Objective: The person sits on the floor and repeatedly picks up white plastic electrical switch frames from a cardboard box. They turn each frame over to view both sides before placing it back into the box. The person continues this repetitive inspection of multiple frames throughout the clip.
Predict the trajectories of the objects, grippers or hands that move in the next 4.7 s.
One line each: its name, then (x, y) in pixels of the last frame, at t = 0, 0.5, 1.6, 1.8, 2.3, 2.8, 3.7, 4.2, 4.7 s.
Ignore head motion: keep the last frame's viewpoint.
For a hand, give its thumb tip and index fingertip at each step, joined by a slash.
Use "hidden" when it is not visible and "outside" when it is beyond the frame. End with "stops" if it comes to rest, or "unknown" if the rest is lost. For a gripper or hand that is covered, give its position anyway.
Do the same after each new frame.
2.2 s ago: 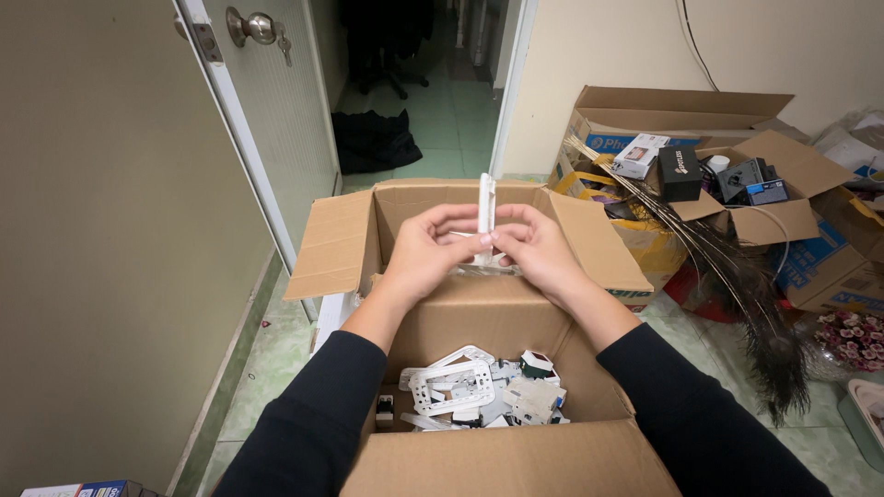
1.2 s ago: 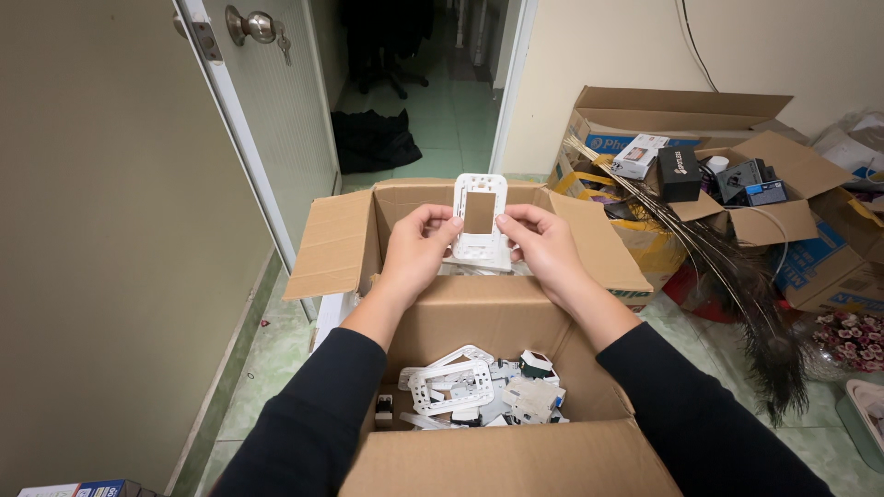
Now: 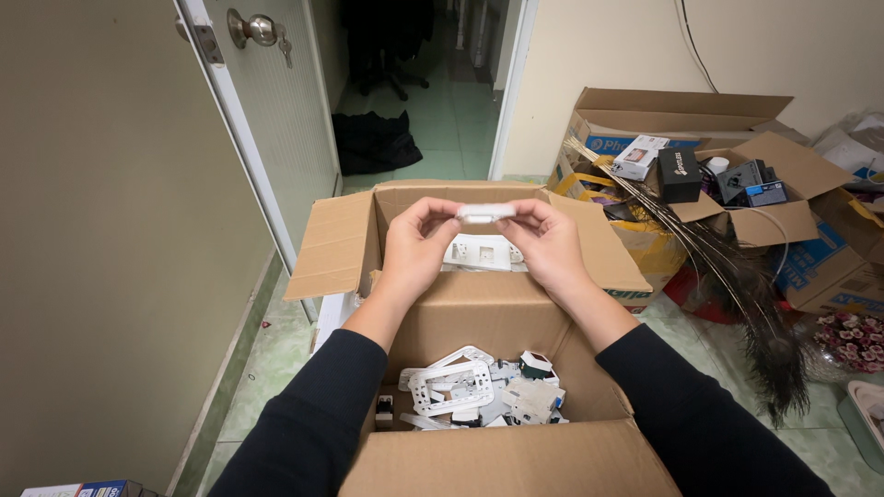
white plastic switch frame: (485, 214) (477, 215) (485, 216) (475, 217) (472, 232) (464, 245) (479, 245) (479, 245) hidden
white plastic switch frame: (452, 388) (452, 388) (452, 388) (452, 388) (452, 388) (452, 388) (443, 394) (451, 310) (475, 219)
left hand: (458, 225)/(462, 208) (451, 208)/(457, 204) (491, 242)/(476, 208) (462, 233)/(453, 209) (466, 245)/(466, 227) (437, 217)/(431, 223) (448, 216)/(452, 228) (437, 213)/(449, 221) (460, 230)/(459, 216)
right hand: (497, 223)/(502, 207) (500, 227)/(493, 205) (493, 238)/(497, 213) (489, 231)/(493, 212) (470, 254)/(481, 223) (491, 233)/(477, 233) (450, 397)/(433, 371) (460, 312)/(451, 307) (488, 216)/(486, 210)

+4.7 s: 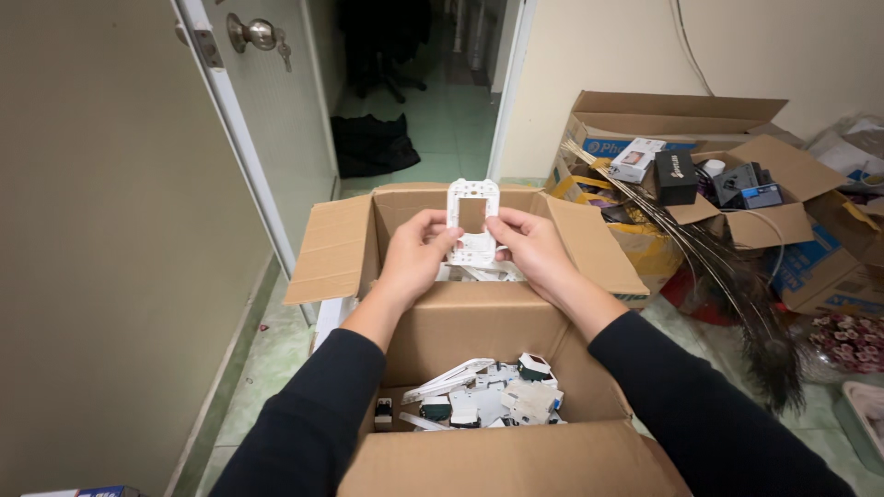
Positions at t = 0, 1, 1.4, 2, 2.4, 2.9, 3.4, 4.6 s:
left hand: (457, 232)/(457, 218) (452, 228)/(450, 208) (438, 202)/(453, 213) (468, 228)/(452, 207) (483, 241)/(470, 215) (456, 233)/(451, 215) (447, 215)/(450, 218) (454, 225)/(458, 212)
right hand: (486, 219)/(483, 213) (493, 218)/(497, 204) (493, 220)/(490, 207) (485, 233)/(491, 211) (486, 239)/(493, 212) (472, 236)/(481, 209) (482, 222)/(485, 210) (486, 228)/(490, 209)

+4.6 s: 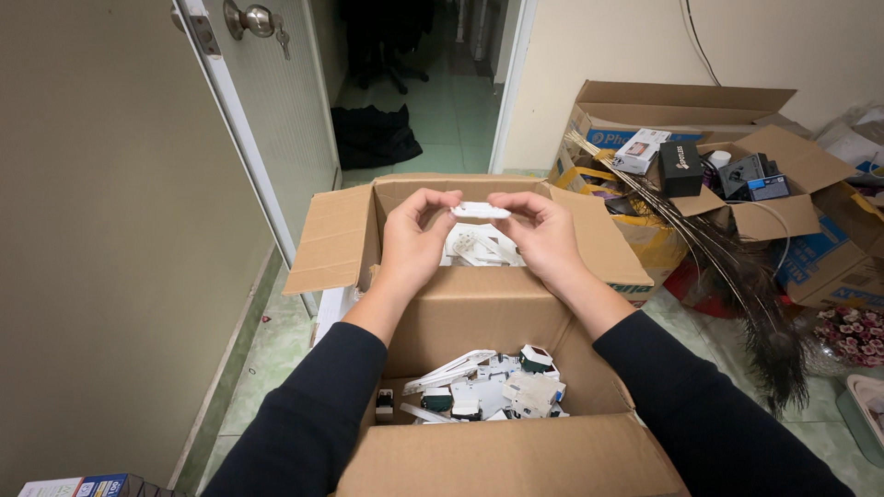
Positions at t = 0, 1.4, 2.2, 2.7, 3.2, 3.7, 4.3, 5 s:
right hand: (488, 219)/(493, 199) (485, 225)/(493, 200) (479, 228)/(482, 206) (484, 220)/(483, 211) (509, 205)/(493, 201) (488, 216)/(494, 195) (498, 213)/(498, 198) (496, 210)/(491, 199)

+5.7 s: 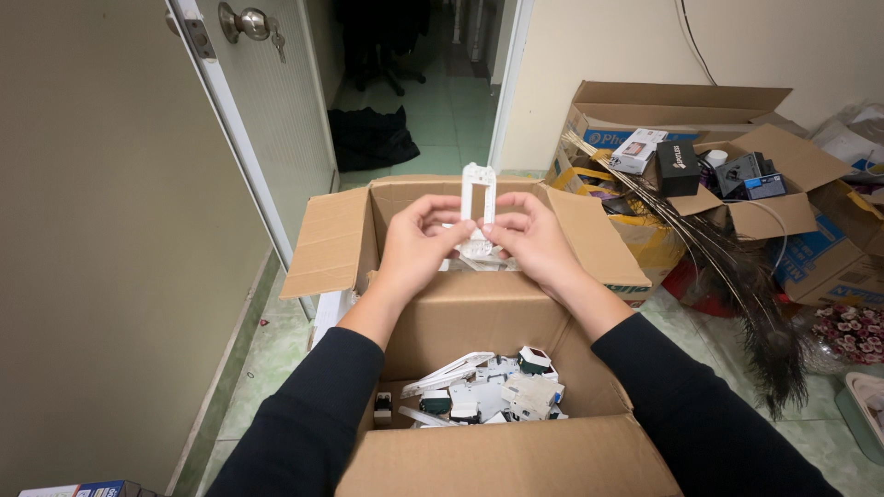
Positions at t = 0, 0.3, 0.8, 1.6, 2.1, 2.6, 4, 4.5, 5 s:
white plastic switch frame: (478, 208) (469, 205) (472, 207) (474, 206) (477, 203) (474, 211) (470, 219) (472, 244) (484, 242)
left hand: (476, 225)/(462, 202) (457, 222)/(450, 203) (453, 212)/(454, 209) (457, 225)/(443, 193) (457, 216)/(457, 198) (444, 199)/(454, 203) (465, 235)/(464, 212) (445, 215)/(434, 213) (457, 221)/(449, 223)
right hand: (484, 232)/(497, 204) (481, 219)/(485, 195) (491, 210)/(490, 201) (489, 219)/(502, 197) (487, 219)/(493, 200) (503, 206)/(488, 202) (468, 246)/(476, 224) (487, 225)/(482, 228) (442, 317)/(434, 317)

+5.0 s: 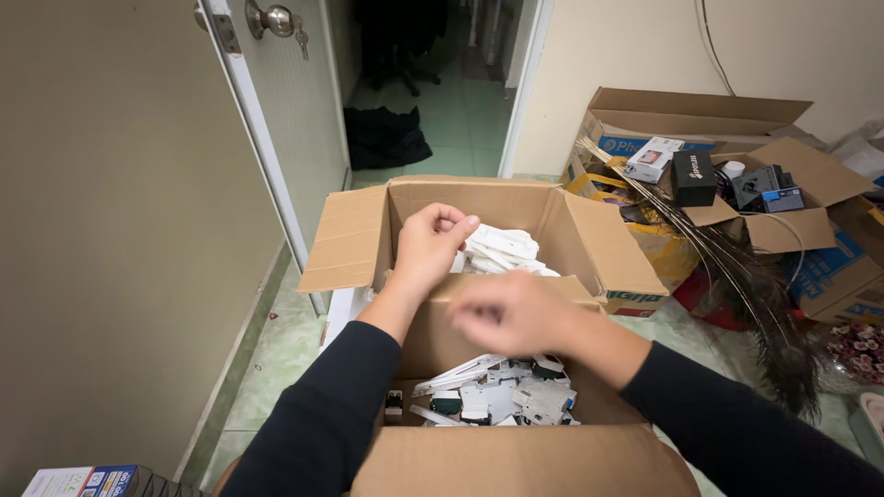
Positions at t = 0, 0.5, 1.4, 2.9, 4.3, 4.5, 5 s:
white plastic switch frame: (459, 374) (451, 362) (487, 211) (492, 211) (492, 207) (488, 216) (492, 206)
left hand: (473, 222)/(465, 223) (469, 213)/(461, 221) (467, 219)/(467, 205) (457, 193)/(472, 206) (477, 225)/(472, 205) (483, 230)/(482, 210) (471, 210)/(471, 210)
right hand: (458, 317)/(449, 317) (478, 341)/(473, 343) (503, 220)/(498, 206) (512, 220)/(509, 204) (511, 220)/(511, 200) (488, 240)/(496, 208) (513, 215)/(509, 201)

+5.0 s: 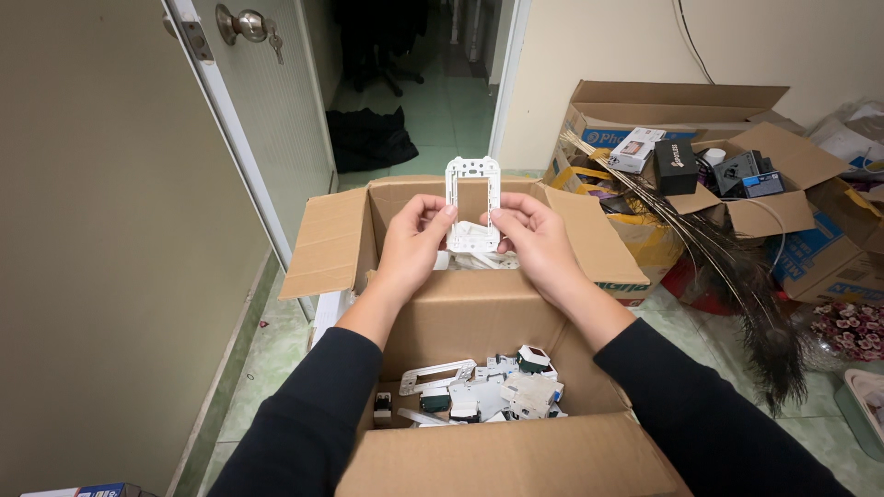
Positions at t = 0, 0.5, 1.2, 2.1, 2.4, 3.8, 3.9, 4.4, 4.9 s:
left hand: (452, 209)/(452, 210) (448, 205)/(454, 203) (456, 220)/(459, 209) (437, 195)/(453, 203) (450, 214)/(452, 205) (462, 221)/(455, 201) (468, 226)/(465, 207) (453, 211)/(453, 207) (450, 203)/(456, 198)
right hand: (493, 213)/(490, 199) (506, 212)/(490, 202) (491, 222)/(493, 204) (496, 213)/(493, 201) (496, 216)/(492, 202) (477, 232)/(482, 209) (467, 246)/(474, 221) (493, 214)/(491, 209) (509, 207)/(494, 203)

